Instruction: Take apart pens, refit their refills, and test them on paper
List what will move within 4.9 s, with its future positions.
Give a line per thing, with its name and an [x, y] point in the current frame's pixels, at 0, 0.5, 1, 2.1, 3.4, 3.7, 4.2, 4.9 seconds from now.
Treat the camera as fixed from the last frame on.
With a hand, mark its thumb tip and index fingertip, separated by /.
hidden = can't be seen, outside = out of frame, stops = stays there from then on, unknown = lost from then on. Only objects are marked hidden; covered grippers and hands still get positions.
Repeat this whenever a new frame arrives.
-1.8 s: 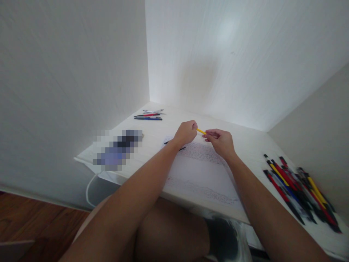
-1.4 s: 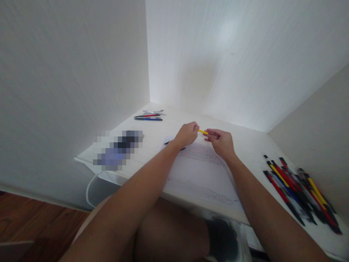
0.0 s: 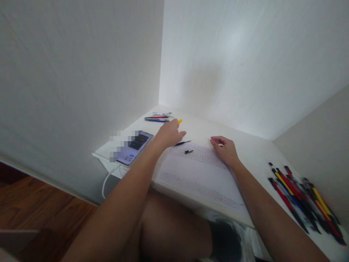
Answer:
yellow pen barrel: [179, 122] [184, 135] [199, 136] [190, 138] [198, 143] [199, 144] [198, 142] [202, 151]
black pen tip with refill: [181, 143] [183, 142] [203, 138] [210, 139] [211, 142] [211, 142] [208, 138] [212, 137]
left hand: [182, 131]/[179, 131] [180, 143]/[182, 140] [201, 142]/[199, 141] [192, 137]/[186, 142] [196, 144]/[197, 150] [198, 145]/[196, 151] [197, 144]/[197, 149] [206, 146]/[209, 155]
right hand: [212, 141]/[211, 139] [207, 142]/[207, 142] [203, 140]/[201, 139] [208, 140]/[204, 140] [206, 142]/[204, 143] [205, 141]/[205, 146] [214, 135]/[213, 139] [219, 134]/[213, 138]

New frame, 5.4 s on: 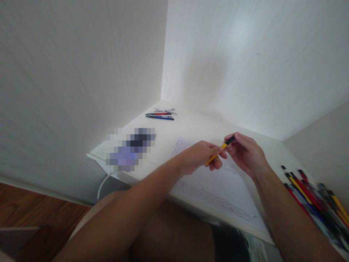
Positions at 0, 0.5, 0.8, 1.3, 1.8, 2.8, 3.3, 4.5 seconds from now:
yellow pen barrel: [215, 155] [210, 143] [206, 142] [207, 143] [205, 136] [206, 139] [205, 136] [206, 140]
black pen tip with refill: [230, 140] [224, 142] [221, 144] [217, 143] [221, 139] [219, 141] stops
left hand: [222, 150]/[225, 159] [214, 144]/[215, 146] [212, 144]/[212, 144] [211, 139]/[206, 149] [210, 133]/[204, 141] [205, 133]/[199, 147] [207, 134]/[203, 136] [210, 133]/[204, 143]
right hand: [234, 134]/[226, 140] [228, 133]/[227, 152] [227, 135]/[224, 155] [223, 137]/[226, 155] [225, 134]/[230, 151] [224, 136]/[228, 153] stops

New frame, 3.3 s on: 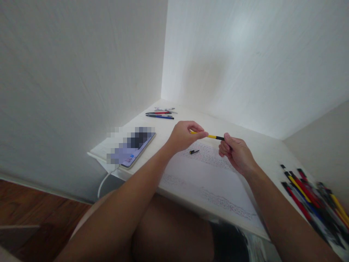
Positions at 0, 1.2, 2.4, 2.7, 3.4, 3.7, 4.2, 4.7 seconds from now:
yellow pen barrel: [205, 135] [206, 139] [195, 123] [193, 127] [195, 139] [195, 142] [200, 142] [199, 141]
black pen tip with refill: [221, 138] [219, 140] [207, 113] [199, 116] [199, 124] [200, 125] [206, 126] [201, 123]
black pen clip cap: [194, 152] [194, 152] [194, 152] [194, 152] [192, 155] [197, 152] [204, 148] [202, 151]
left hand: [207, 133]/[203, 135] [210, 132]/[204, 141] [198, 120]/[201, 124] [196, 126]/[198, 124] [197, 135]/[198, 134] [198, 136]/[197, 135] [204, 139]/[203, 137] [202, 134]/[200, 133]
right hand: [224, 133]/[229, 150] [222, 135]/[229, 152] [246, 127]/[213, 139] [211, 144]/[202, 143] [197, 155]/[195, 157] [201, 152]/[200, 155] [205, 148]/[204, 147] [204, 151]/[202, 152]

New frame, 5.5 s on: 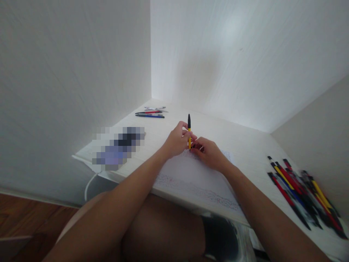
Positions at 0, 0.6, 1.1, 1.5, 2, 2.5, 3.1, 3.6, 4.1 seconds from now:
yellow pen barrel: [190, 140] [191, 137] [193, 138] [193, 139] [193, 139] [195, 140] [195, 137] [197, 137] [192, 142]
black pen tip with refill: [189, 121] [190, 119] [190, 120] [191, 121] [192, 123] [197, 126] [198, 126] [200, 128] [197, 123]
black pen clip cap: [193, 147] [194, 148] [195, 149] [195, 149] [194, 149] hidden hidden hidden [188, 152]
left hand: [193, 133]/[189, 130] [193, 132]/[190, 129] [195, 131]/[190, 128] [195, 132]/[191, 130] [195, 134]/[191, 133] [197, 138]/[194, 136] [197, 137]/[196, 136] [197, 139]/[195, 138] [198, 131]/[198, 135]
right hand: [193, 150]/[192, 149] [193, 149]/[195, 145] [194, 148]/[197, 141] [194, 150]/[195, 142] [194, 150]/[193, 140] [194, 151]/[194, 143] [193, 151]/[195, 146] [193, 151]/[194, 147] [204, 137]/[203, 121]

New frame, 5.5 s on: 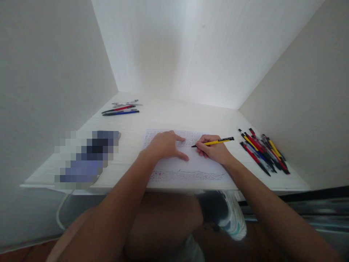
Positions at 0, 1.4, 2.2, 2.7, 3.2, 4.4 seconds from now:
yellow pen barrel: [215, 141] [216, 142] [216, 142] [235, 160] [250, 172] [246, 170]
black pen tip with refill: [197, 146] [199, 145] [199, 145] [211, 156] [225, 174] [222, 171]
black pen clip cap: [230, 139] [230, 139] [231, 138] [255, 163] [271, 172] [265, 169]
right hand: [196, 144]/[198, 149] [197, 144]/[198, 150] [197, 144]/[199, 150] [212, 156]/[212, 158] [223, 172]/[225, 177] [221, 170]/[223, 176]

